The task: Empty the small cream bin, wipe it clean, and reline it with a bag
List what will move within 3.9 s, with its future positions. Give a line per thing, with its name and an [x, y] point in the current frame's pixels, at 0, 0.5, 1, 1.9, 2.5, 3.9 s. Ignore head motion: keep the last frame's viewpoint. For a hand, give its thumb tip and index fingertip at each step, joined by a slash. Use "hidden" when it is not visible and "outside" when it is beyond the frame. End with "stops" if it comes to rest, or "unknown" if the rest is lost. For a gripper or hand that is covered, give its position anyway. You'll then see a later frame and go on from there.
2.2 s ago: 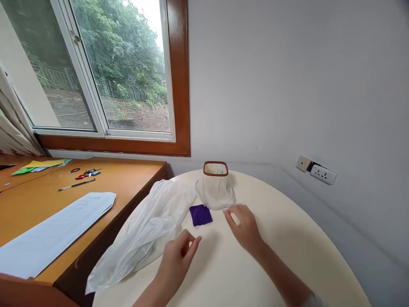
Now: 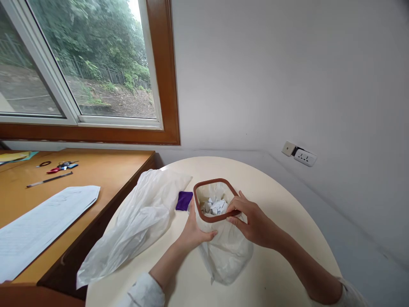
brown bin rim ring: [216, 200] [213, 197] [268, 188] [272, 227] [276, 232] [276, 232]
white plastic bag with paper scraps: [220, 235] [222, 234] [223, 234] [220, 228] [220, 231] [219, 189]
right hand: [232, 218]/[232, 219] [230, 217]/[230, 221] [273, 207]/[273, 208] [276, 226]/[270, 226] [236, 214]/[234, 214] [297, 165]/[298, 169]

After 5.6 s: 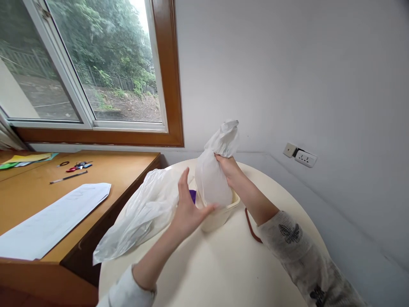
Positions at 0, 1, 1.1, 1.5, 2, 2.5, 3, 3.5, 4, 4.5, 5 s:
small cream bin: [219, 215] [214, 183] [214, 181] [207, 171] stops
white plastic bag with paper scraps: [215, 173] [273, 184] [285, 186] [258, 189] [220, 212] [200, 208] [194, 210] [192, 223] [201, 212] [209, 211] [206, 219]

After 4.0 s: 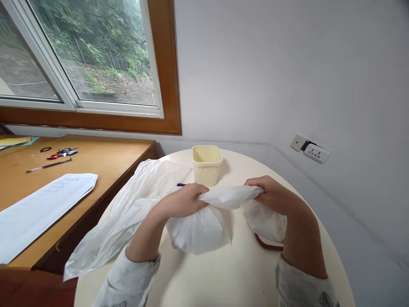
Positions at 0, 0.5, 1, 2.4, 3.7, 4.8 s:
white plastic bag with paper scraps: [199, 224] [210, 222] [205, 232] [217, 228] stops
left hand: [207, 204]/[208, 209] [213, 185]/[213, 187] [213, 195]/[219, 198] [232, 218]/[227, 208] [230, 219]/[226, 211] [229, 218]/[224, 212]
right hand: [256, 197]/[254, 201] [241, 196]/[234, 178] [224, 196]/[218, 197] [222, 192]/[217, 187] [221, 194]/[217, 192] [221, 194]/[217, 192]

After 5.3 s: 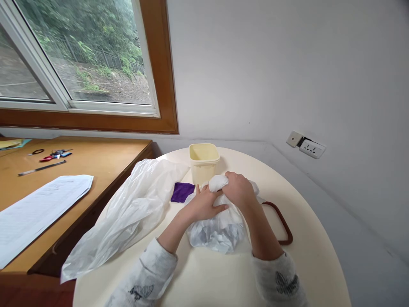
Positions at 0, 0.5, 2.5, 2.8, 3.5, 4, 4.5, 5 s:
white plastic bag with paper scraps: [217, 227] [212, 201] [209, 225] [212, 220] [214, 213] [208, 208] stops
left hand: [228, 206]/[231, 193] [217, 191]/[218, 164] [211, 191]/[221, 187] [214, 193]/[217, 190] [224, 203]/[224, 189] [216, 193]/[215, 192] [208, 194]/[216, 189] [209, 194]/[212, 196]
right hand: [230, 189]/[227, 187] [217, 200]/[223, 207] [213, 205]/[215, 209] [219, 202]/[226, 207] [232, 194]/[232, 193] [229, 177]/[232, 166] [203, 200]/[208, 189] [203, 195]/[207, 185]

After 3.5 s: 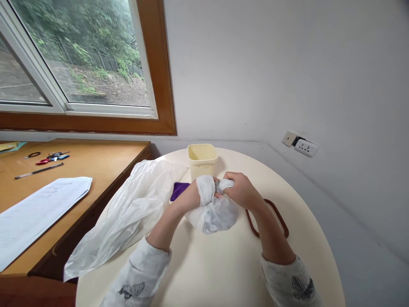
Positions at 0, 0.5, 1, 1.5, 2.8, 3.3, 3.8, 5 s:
white plastic bag with paper scraps: [213, 209] [208, 204] [205, 202] [206, 202] [206, 214] [207, 220] [205, 210] [210, 210]
left hand: [223, 198]/[223, 185] [214, 190]/[214, 189] [207, 191]/[215, 187] [208, 191]/[211, 193] [213, 192]/[216, 197] [217, 186]/[222, 190] [214, 173]/[213, 186] [221, 187]/[219, 194]
right hand: [230, 190]/[230, 189] [227, 174]/[230, 164] [202, 196]/[207, 186] [202, 191]/[206, 183] [218, 184]/[215, 183] [216, 189]/[216, 191] [212, 187]/[210, 186] [222, 170]/[224, 175]

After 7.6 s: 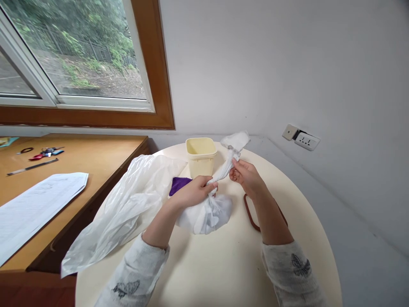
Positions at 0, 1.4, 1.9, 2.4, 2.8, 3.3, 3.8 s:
white plastic bag with paper scraps: [206, 211] [210, 210] [210, 207] [210, 204] [209, 207] [209, 204] [211, 199]
left hand: [221, 182]/[216, 195] [225, 195]/[219, 190] [223, 191]/[224, 194] [223, 185]/[212, 192] [223, 185]/[212, 192] [222, 183]/[215, 188] [220, 180]/[215, 186]
right hand: [233, 160]/[230, 167] [229, 164]/[230, 170] [222, 175]/[223, 178] [227, 176]/[225, 176] unknown

